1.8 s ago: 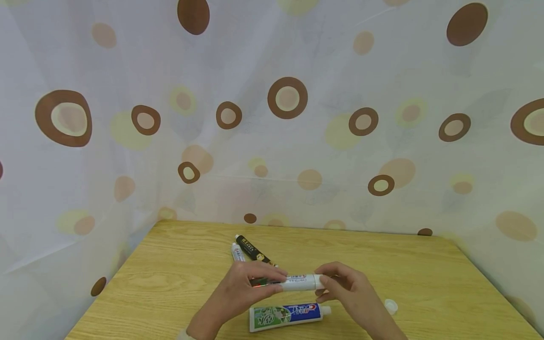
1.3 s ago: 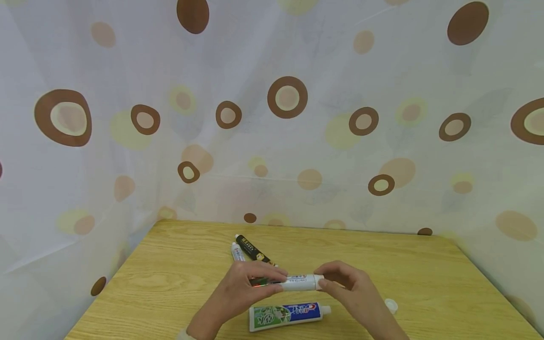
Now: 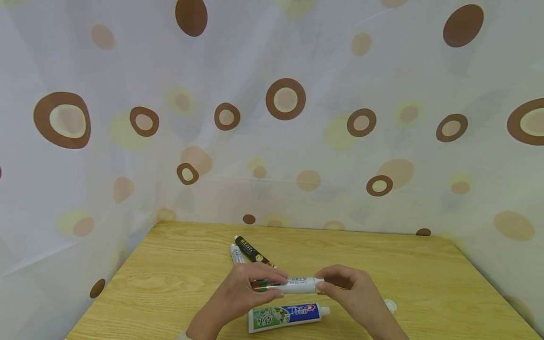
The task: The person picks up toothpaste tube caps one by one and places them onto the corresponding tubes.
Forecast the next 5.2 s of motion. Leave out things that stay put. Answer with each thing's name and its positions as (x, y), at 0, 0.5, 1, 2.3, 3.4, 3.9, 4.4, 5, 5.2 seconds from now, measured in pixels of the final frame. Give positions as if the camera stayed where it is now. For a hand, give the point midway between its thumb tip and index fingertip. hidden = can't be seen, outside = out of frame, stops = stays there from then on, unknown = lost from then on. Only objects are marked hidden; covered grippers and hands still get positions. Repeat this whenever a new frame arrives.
white and green toothpaste tube: (283, 286) (283, 286) (283, 286) (280, 290) (276, 302) stops
white toothpaste cap: (320, 284) (319, 283) (318, 283) (313, 286) (308, 296) (307, 291) stops
white and green toothpaste tube: (240, 262) (240, 262) (240, 262) (240, 262) (240, 262) (240, 262) (246, 272) (246, 270) (243, 269)
left hand: (292, 283) (293, 285) (294, 284) (294, 288) (290, 297) (275, 282) (257, 270) stops
right hand: (321, 273) (319, 274) (320, 274) (368, 269) (389, 299) (388, 299) (388, 299) (386, 291) (385, 289)

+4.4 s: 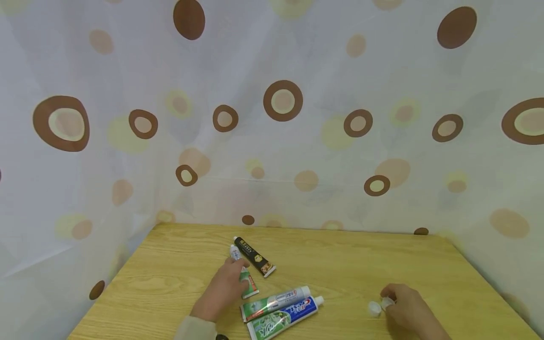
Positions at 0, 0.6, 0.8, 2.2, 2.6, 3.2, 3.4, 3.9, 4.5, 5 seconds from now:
white and green toothpaste tube: (244, 272) (243, 269) (239, 268) (220, 271) (226, 263) (246, 257) (252, 259) (268, 266) (273, 273) (277, 277)
white toothpaste cap: (387, 303) (387, 296) (387, 294) (381, 285) (380, 281) (372, 276) (366, 275) (361, 273) (342, 272) (327, 273)
left hand: (256, 270) (257, 270) (256, 270) (231, 262) (238, 255) (257, 252) (263, 255) (277, 263) (285, 272) (287, 276)
right hand: (386, 297) (384, 290) (383, 287) (377, 277) (376, 274) (370, 270) (366, 270) (357, 266) (342, 266) (330, 268)

